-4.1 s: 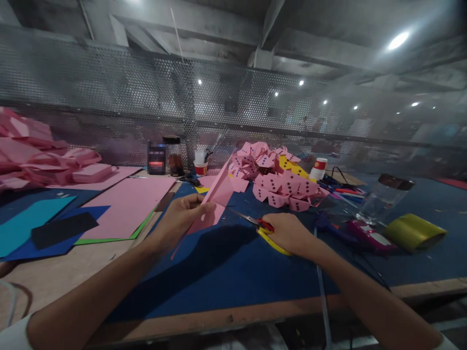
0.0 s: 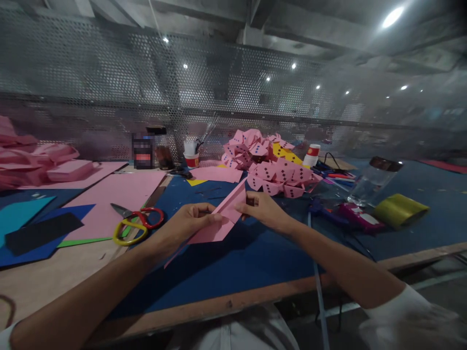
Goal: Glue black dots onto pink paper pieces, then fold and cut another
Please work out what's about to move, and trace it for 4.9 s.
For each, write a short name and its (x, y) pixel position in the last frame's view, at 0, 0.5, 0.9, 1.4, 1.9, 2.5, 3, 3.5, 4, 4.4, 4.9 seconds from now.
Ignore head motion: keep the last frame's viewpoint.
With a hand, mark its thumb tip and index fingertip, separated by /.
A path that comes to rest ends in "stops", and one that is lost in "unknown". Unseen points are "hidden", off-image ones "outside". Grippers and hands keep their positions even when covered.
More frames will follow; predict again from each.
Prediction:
left hand: (225, 221)/(220, 221) (223, 213)/(217, 220) (221, 207)/(215, 211) (224, 214)/(221, 211) (225, 219)/(220, 216) (224, 217)/(220, 214) (225, 219)/(221, 212) (227, 220)/(224, 209) stops
right hand: (232, 208)/(236, 208) (236, 202)/(240, 204) (242, 208)/(236, 202) (235, 218)/(232, 215) (233, 221)/(234, 217) (231, 218)/(234, 218) stops

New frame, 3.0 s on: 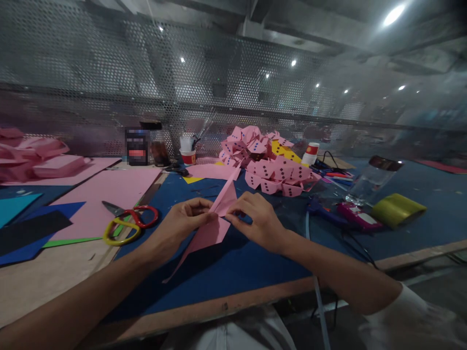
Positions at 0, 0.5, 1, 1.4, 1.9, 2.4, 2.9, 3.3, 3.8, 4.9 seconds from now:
folded pink paper piece: (216, 219) (216, 220) (217, 220) (216, 220) (216, 219) (216, 219) (216, 218) (216, 219) (212, 230) (217, 240)
left hand: (221, 219)/(217, 211) (223, 220)/(220, 208) (223, 222)/(220, 207) (224, 222)/(220, 207) (225, 222)/(220, 209) (225, 219)/(221, 208) (225, 217)/(220, 207) (225, 218)/(222, 208) (222, 223)/(223, 220) (206, 239)/(222, 238)
right hand: (227, 214)/(231, 216) (227, 214)/(231, 215) (227, 213)/(231, 216) (226, 215)/(231, 216) (227, 213)/(232, 216) (226, 213)/(232, 216) (227, 212)/(229, 212) (226, 214)/(230, 215) (225, 226)/(227, 225) (228, 237)/(229, 239)

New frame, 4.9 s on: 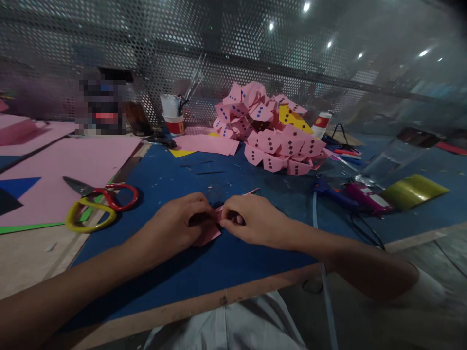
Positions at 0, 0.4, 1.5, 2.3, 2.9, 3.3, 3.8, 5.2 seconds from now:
left hand: (199, 224)/(218, 223) (200, 223)/(217, 221) (203, 219)/(214, 221) (207, 218)/(215, 220) (204, 220)/(215, 220) (207, 218)/(216, 220) (205, 220)/(215, 216) (213, 217)/(214, 216)

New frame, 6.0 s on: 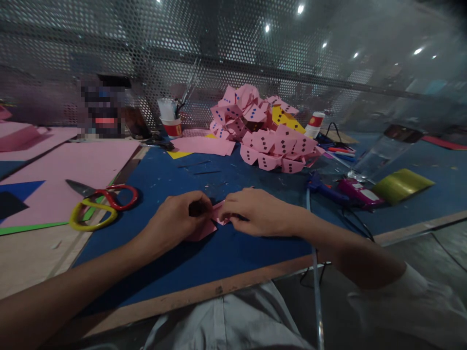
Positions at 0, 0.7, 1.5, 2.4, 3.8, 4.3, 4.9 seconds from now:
folded pink paper piece: (211, 222) (210, 222) (210, 221) (215, 216) (222, 209) (221, 211) (222, 213)
right hand: (233, 218)/(222, 224) (232, 217)/(216, 222) (233, 218)/(222, 224) (231, 201)/(222, 203) (232, 200)/(239, 201) (228, 203)/(222, 202) (227, 207)/(219, 209)

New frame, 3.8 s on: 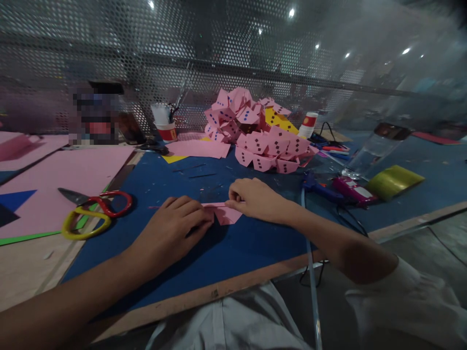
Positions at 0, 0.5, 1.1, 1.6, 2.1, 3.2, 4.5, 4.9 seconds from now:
left hand: (210, 221)/(209, 224) (204, 221)/(204, 225) stops
right hand: (227, 203)/(235, 203) (223, 206)/(218, 205) (223, 210)/(214, 212) (223, 209)/(215, 213) (223, 209)/(216, 213) (219, 210)/(215, 213) stops

